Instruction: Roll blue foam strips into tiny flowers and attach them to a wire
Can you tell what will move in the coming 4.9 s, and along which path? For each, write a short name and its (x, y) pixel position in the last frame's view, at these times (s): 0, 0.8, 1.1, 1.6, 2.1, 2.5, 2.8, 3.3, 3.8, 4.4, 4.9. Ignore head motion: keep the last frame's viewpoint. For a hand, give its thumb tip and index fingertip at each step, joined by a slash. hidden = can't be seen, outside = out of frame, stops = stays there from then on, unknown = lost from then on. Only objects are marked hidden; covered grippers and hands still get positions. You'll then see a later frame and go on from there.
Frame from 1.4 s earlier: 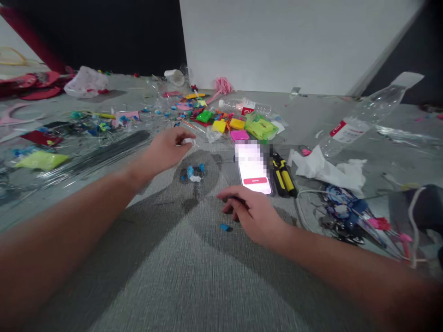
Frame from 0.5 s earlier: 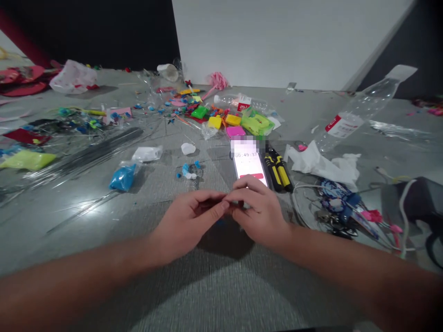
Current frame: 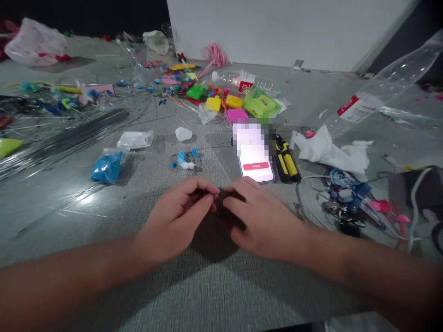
small rolled blue foam flower: hidden (231, 209) (230, 213) (228, 215) (229, 216) (230, 214) (231, 219) (230, 217) (227, 220) (228, 215) (228, 212)
left hand: (213, 195)/(218, 195) (230, 208)/(232, 211) (226, 212)/(229, 224) (226, 216)/(229, 221) (227, 217)/(235, 228) (228, 214)/(223, 230) (228, 218)/(221, 236) (227, 218)/(228, 242) (223, 214)/(222, 239) (225, 210)/(223, 222) (223, 212)/(219, 223)
right hand: (231, 222)/(227, 215) (233, 216)/(222, 201) (228, 221)/(226, 213) (231, 222)/(224, 211) (231, 219)/(223, 214) (227, 224)/(226, 214) (230, 228)/(225, 212) (231, 223)/(225, 213) (228, 229)/(224, 214) (225, 223)/(227, 212) (225, 222)/(222, 207)

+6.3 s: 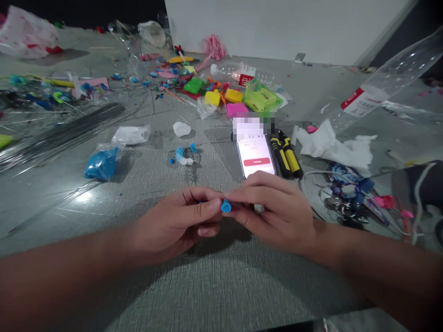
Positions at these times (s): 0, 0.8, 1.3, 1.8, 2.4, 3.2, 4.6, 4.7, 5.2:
small rolled blue foam flower: (226, 207) (223, 193) stops
small blue foam lump: hidden hidden (229, 224) (220, 200) (219, 195) (212, 181) stops
left hand: (222, 203)/(226, 207) (209, 198)/(206, 198) (216, 229)/(236, 231) (221, 204)/(226, 204) (221, 199)/(226, 202) (211, 187)/(217, 179) (226, 207)/(216, 223) (226, 207)/(215, 222) (224, 211)/(217, 220)
right hand: (231, 210)/(223, 198) (228, 202)/(225, 196) (236, 192)/(228, 177) (235, 212)/(224, 200) (235, 204)/(225, 201) (243, 197)/(244, 198) (230, 218)/(216, 207) (233, 217)/(216, 208) (229, 217)/(219, 209)

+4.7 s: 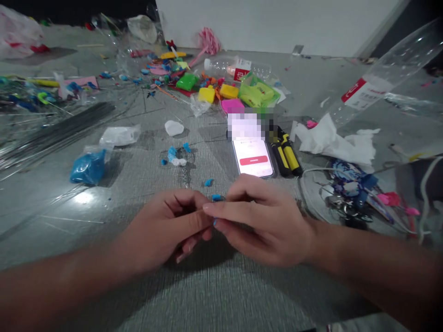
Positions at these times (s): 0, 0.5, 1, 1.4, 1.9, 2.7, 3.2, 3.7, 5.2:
tiny blue foam petal: (215, 223) (215, 222) (213, 211) (236, 210) (222, 198) (223, 213) (223, 226) hidden (220, 197)
left hand: (219, 210)/(208, 227) (217, 215)/(210, 225) (213, 209)/(212, 216) (211, 198)/(211, 213) (213, 203)/(225, 194) (211, 194)/(214, 194) (217, 212)/(224, 213) (218, 215)/(218, 225) (210, 204)/(205, 203)
right hand: (226, 222)/(207, 213) (222, 223)/(211, 214) (224, 217)/(208, 206) (238, 215)/(236, 226) (224, 202)/(227, 207) (229, 204)/(216, 198) (218, 233)/(219, 225) (225, 230)/(206, 220) (225, 200)/(222, 202)

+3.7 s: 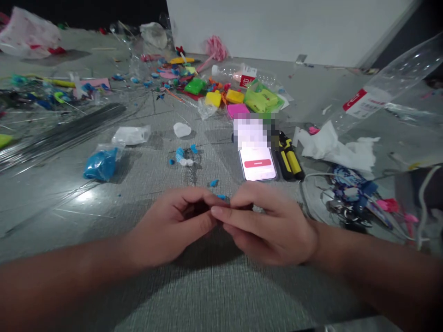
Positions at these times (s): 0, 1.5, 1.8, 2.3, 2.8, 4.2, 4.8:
small rolled blue foam flower: (222, 197) (222, 197) (222, 194) (222, 189) (227, 202) (220, 202) (213, 186)
tiny blue foam petal: hidden (228, 196) (229, 191) (255, 190) (238, 226) (233, 223) (222, 213)
left hand: (226, 214)/(225, 223) (216, 204)/(212, 202) (218, 206)/(219, 199) (223, 194)/(228, 191) (226, 208)/(229, 204) (216, 195)/(224, 201) (214, 185)/(215, 186)
right hand: (233, 227)/(215, 217) (232, 199)/(229, 201) (231, 194)/(227, 190) (256, 196)/(267, 217) (243, 232)/(233, 219) (239, 231)/(214, 196) (228, 217)/(217, 180)

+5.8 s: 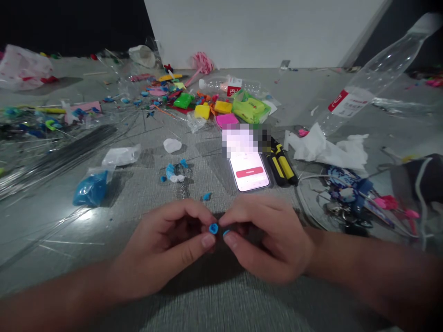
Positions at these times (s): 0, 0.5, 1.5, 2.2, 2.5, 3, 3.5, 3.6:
small rolled blue foam flower: (214, 229) (209, 214) (218, 231) (219, 233) (221, 241) (222, 247) (224, 253) (228, 246)
left hand: (214, 237)/(216, 228) (211, 223)/(214, 212) (215, 240)/(222, 229) (216, 241)/(225, 231) (217, 247)/(229, 238) (217, 250)/(235, 244) (224, 259)/(230, 252) (223, 253)/(232, 247)
right hand: (231, 239)/(222, 234) (227, 231)/(214, 219) (230, 242)/(231, 247) (226, 260)/(248, 260) (225, 262)/(244, 262) (223, 263)/(250, 267) (244, 277)/(250, 260) (245, 253)/(250, 252)

